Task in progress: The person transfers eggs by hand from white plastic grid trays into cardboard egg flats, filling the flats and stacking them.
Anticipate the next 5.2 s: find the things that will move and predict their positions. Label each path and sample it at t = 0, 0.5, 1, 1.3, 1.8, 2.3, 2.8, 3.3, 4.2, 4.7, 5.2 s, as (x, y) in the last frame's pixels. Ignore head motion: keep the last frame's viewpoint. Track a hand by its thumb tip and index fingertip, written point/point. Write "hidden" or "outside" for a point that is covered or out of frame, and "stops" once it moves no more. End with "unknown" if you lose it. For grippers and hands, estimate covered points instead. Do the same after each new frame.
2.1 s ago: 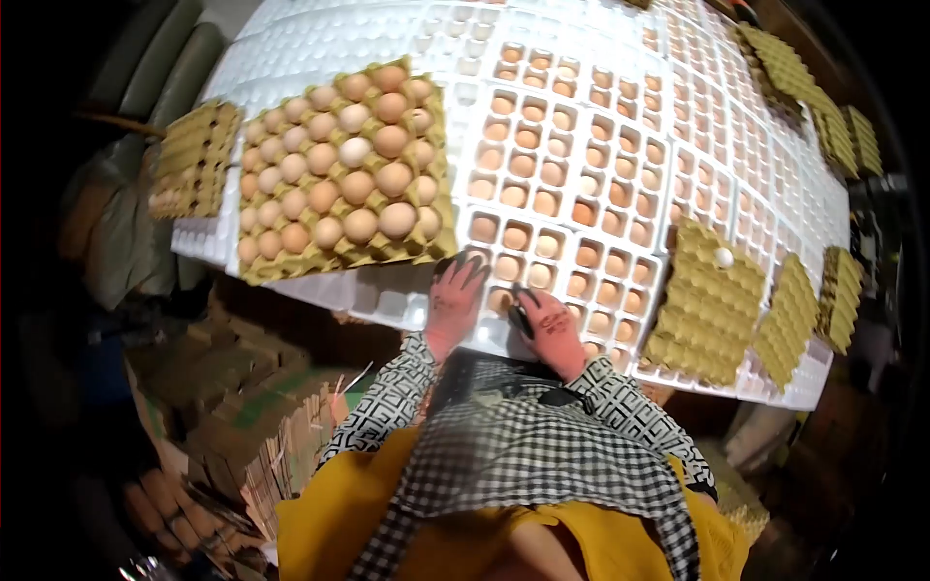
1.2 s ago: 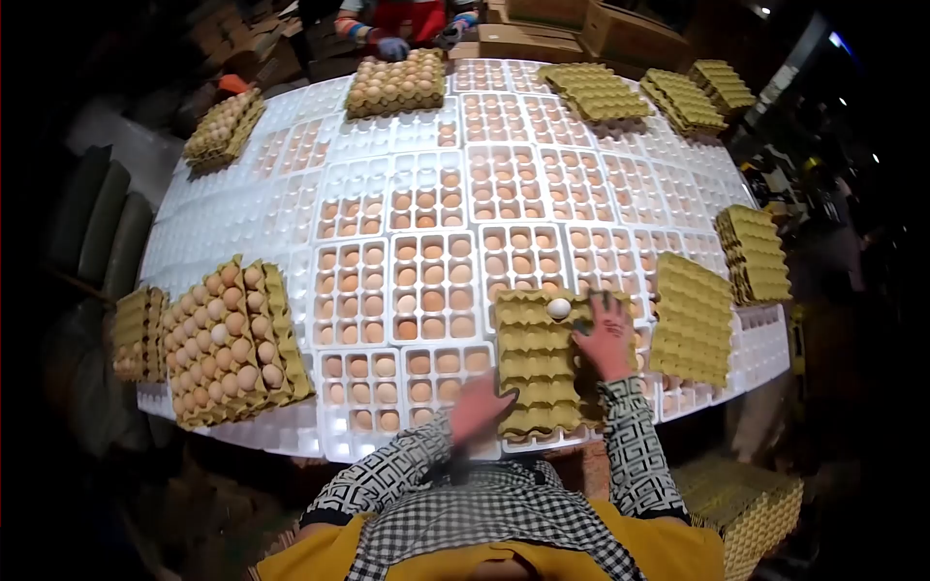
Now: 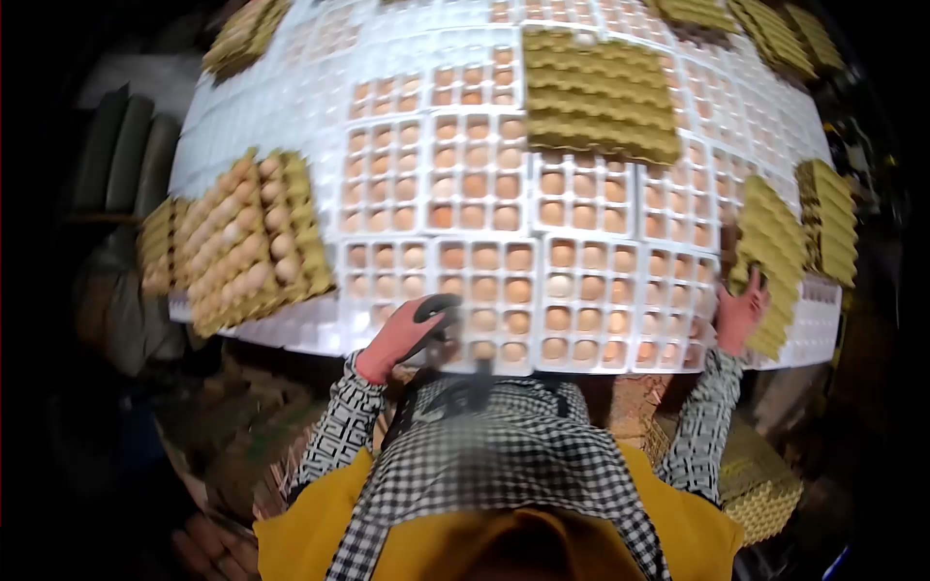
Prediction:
empty yellow cardboard flat: (770, 261) (630, 301) stops
brown egg: (244, 285) (244, 285) (193, 265) hidden hidden hidden hidden hidden hidden hidden hidden
white egg: (234, 232) (234, 232) (234, 232) (235, 230) (237, 226) (299, 339) (361, 341) (361, 341) hidden hidden hidden
brown egg: (246, 219) (246, 219) (246, 219) (246, 219) (241, 219) (348, 318) (375, 346) hidden hidden hidden hidden
brown egg: (218, 299) (218, 299) (218, 299) (218, 299) (218, 299) (218, 299) (218, 299) (218, 299) (218, 299) (208, 274) hidden
left hand: (448, 314)/(457, 303) (198, 311)/(195, 281) (185, 287)/(184, 257) (242, 269)/(232, 244) (227, 248)/(224, 217) (290, 367)/(274, 331) (336, 353)/(319, 328) (330, 322)/(320, 297) (205, 321)/(193, 301) (205, 294)/(196, 268) (203, 265)/(190, 238)
right hand: (718, 284)/(753, 268) (447, 301)/(459, 260) (244, 284)/(250, 234) (245, 257)/(235, 232) (244, 229)/(243, 208) (362, 338)/(350, 310) (392, 360)/(385, 338) (367, 364)/(361, 345) (235, 313)/(213, 286) (223, 279)/(210, 252) (215, 249)/(204, 236)

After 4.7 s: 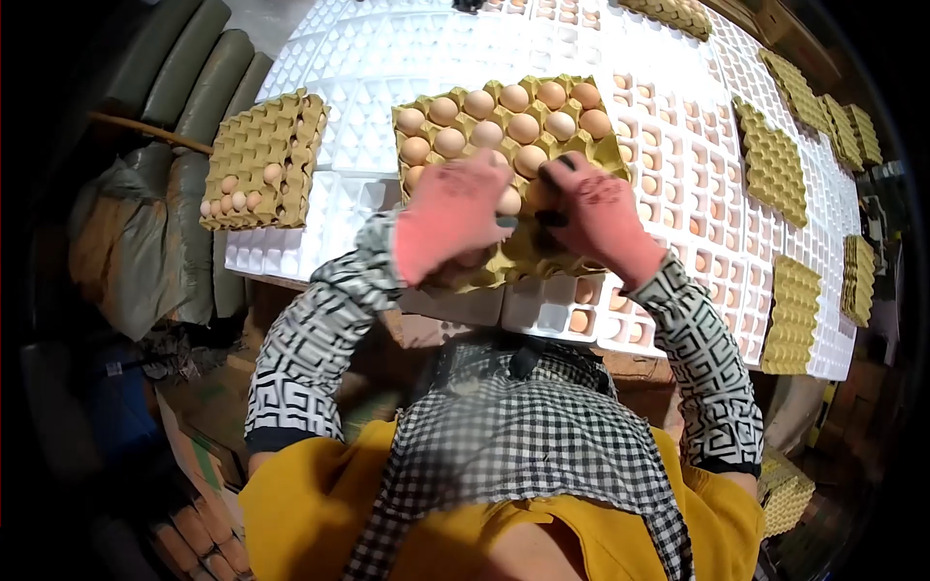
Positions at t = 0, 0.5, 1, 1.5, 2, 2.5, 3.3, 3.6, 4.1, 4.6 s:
brown egg: (423, 255) (423, 255) (423, 255) (423, 255) (423, 255) (423, 255) (423, 255) (423, 255) (416, 252) (372, 291)
brown egg: (422, 219) (422, 219) (422, 219) (422, 219) (422, 219) (421, 215) (359, 250) (336, 264) hidden hidden
brown egg: (417, 180) (417, 180) (417, 180) (417, 180) (417, 180) (417, 180) (404, 178) (339, 230) hidden hidden
pale brown egg: (452, 175) (452, 175) (452, 175) (452, 175) (452, 175) (452, 175) (444, 167) (438, 169) (449, 158) (383, 279)
left hand: (504, 229)/(495, 182) (493, 184)/(486, 133) (523, 337)/(502, 311) (441, 333)/(426, 319) (416, 306)/(408, 278) (413, 236)/(394, 193) (404, 199)/(378, 157) (323, 240)/(331, 213) (407, 283)/(400, 231) (374, 308)/(361, 281)
right hand: (555, 217)/(545, 170) (552, 170)/(544, 143) (568, 331)/(557, 302) (518, 350)/(495, 315) (478, 360)/(455, 329) (474, 267)/(469, 211) (453, 173)/(451, 166) (446, 176)/(444, 159) (455, 174)/(456, 144) (377, 301)/(391, 272)

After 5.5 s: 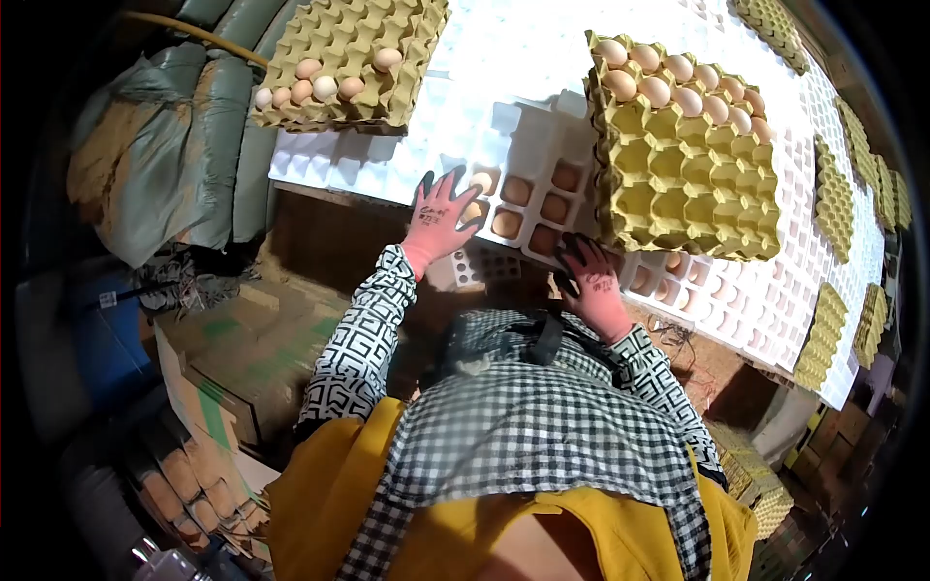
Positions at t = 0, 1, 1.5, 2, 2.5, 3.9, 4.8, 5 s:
yellow cardboard egg flat: (686, 148) (686, 148) (686, 148) (686, 148) (686, 148) (700, 160) (798, 287) (798, 287)
stack of egg-filled cardboard flats: (667, 174) (667, 174) (667, 174) (667, 174) hidden (693, 185) hidden hidden
left hand: (474, 225)/(476, 189) (472, 217)/(476, 178) (470, 211)/(477, 175) (471, 207)/(469, 168) (493, 204)/(503, 171) (727, 306)/(734, 289) (774, 219)/(770, 210) (846, 253)/(858, 230)
right hand: (553, 287)/(557, 251) (522, 321)/(538, 303) (530, 350)/(546, 337) (550, 366)/(568, 353) (665, 309)/(701, 294) (762, 180)/(739, 171) (844, 321)/(846, 306) (832, 306)/(846, 285)

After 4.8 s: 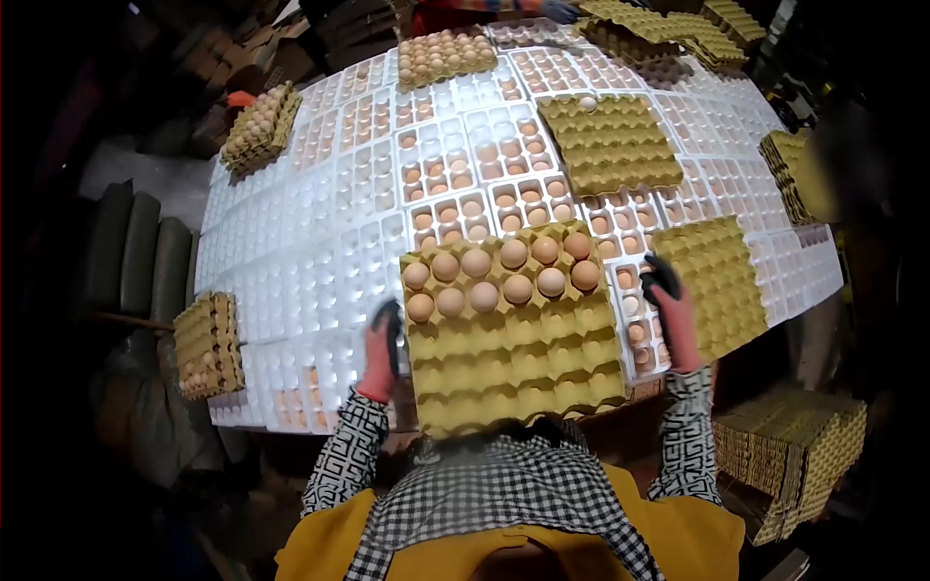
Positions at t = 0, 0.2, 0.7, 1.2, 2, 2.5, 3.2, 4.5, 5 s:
white egg: (551, 282) (551, 282) (551, 282) (512, 289) hidden hidden hidden hidden hidden
brown egg: hidden hidden hidden hidden hidden hidden hidden (403, 188) (360, 185)
brown egg: hidden hidden hidden hidden hidden hidden hidden (416, 294) (368, 234)
left hand: (399, 313)/(406, 302) (472, 263)/(469, 216) (535, 251)/(527, 224) (502, 277)/(499, 248) (360, 266)/(350, 247) (362, 242)/(357, 221) (431, 278)/(444, 237) (400, 317)/(397, 287) (344, 201)/(335, 189)
right hand: (649, 281)/(646, 256) (592, 295)/(585, 255) (589, 269)/(583, 225) (574, 287)/(555, 255) (342, 228)/(356, 223) (335, 231)/(349, 211) (472, 275)/(462, 227) (401, 192)/(412, 183) (364, 198)/(372, 181)

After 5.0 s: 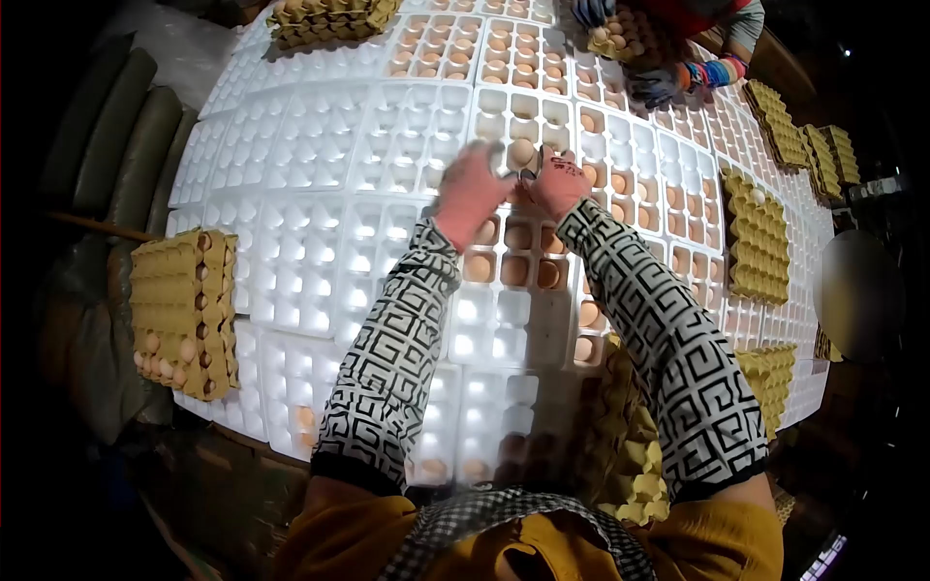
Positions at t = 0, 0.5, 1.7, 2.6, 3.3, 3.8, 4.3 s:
yellow cardboard egg flat: (639, 443) (639, 443) (795, 395) (770, 400) stops
brown egg: (567, 262) (486, 160) hidden hidden hidden hidden hidden
brown egg: hidden hidden (596, 341) (690, 321) hidden hidden hidden
brown egg: hidden hidden (712, 354) (730, 355) hidden hidden hidden
brown egg: hidden hidden hidden hidden hidden (730, 395) (401, 168)
left hand: (517, 176)/(500, 145) (474, 189)/(475, 163) (538, 251)/(536, 225) (754, 387)/(757, 362) (710, 425)/(721, 394) (580, 367)/(564, 327) (361, 204)/(345, 178)
right hand: (530, 177)/(546, 156) (779, 281)/(781, 225) (788, 457)/(791, 454) (773, 413)/(779, 386) (733, 419)/(737, 401) (736, 414)/(739, 387) (397, 186)/(422, 169)

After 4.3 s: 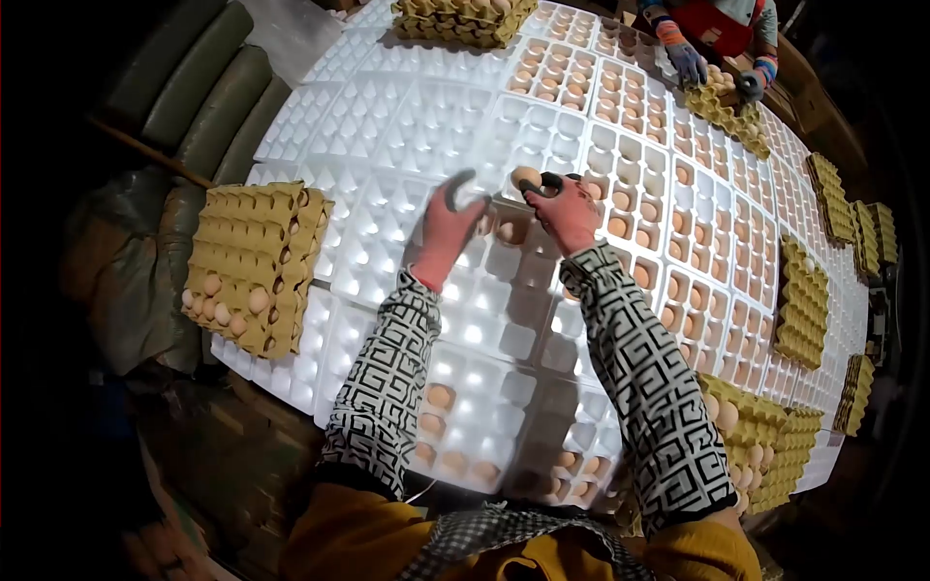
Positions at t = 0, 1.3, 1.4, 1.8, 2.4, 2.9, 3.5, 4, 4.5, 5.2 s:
brown egg: hidden (732, 421) (702, 426) hidden hidden hidden hidden hidden hidden hidden
pale brown egg: hidden hidden hidden hidden (756, 444) (557, 254) (502, 265) hidden hidden hidden
left hand: (485, 201)/(471, 174) (724, 440)/(741, 405) (707, 442)/(723, 407) (711, 452)/(717, 422) (648, 390)/(635, 340) (501, 153)/(500, 142) (487, 244)/(489, 220) (687, 444)/(716, 417) (734, 498)/(757, 473) (750, 480)/(755, 451)
right hand: (523, 194)/(542, 185) (783, 467)/(795, 434) (758, 465)/(764, 438) (780, 491)/(780, 456) (756, 466)/(760, 435) (562, 274)/(577, 245) (521, 291)/(510, 268) (766, 457)/(780, 446) (783, 477)/(795, 457) (757, 461)/(767, 445)

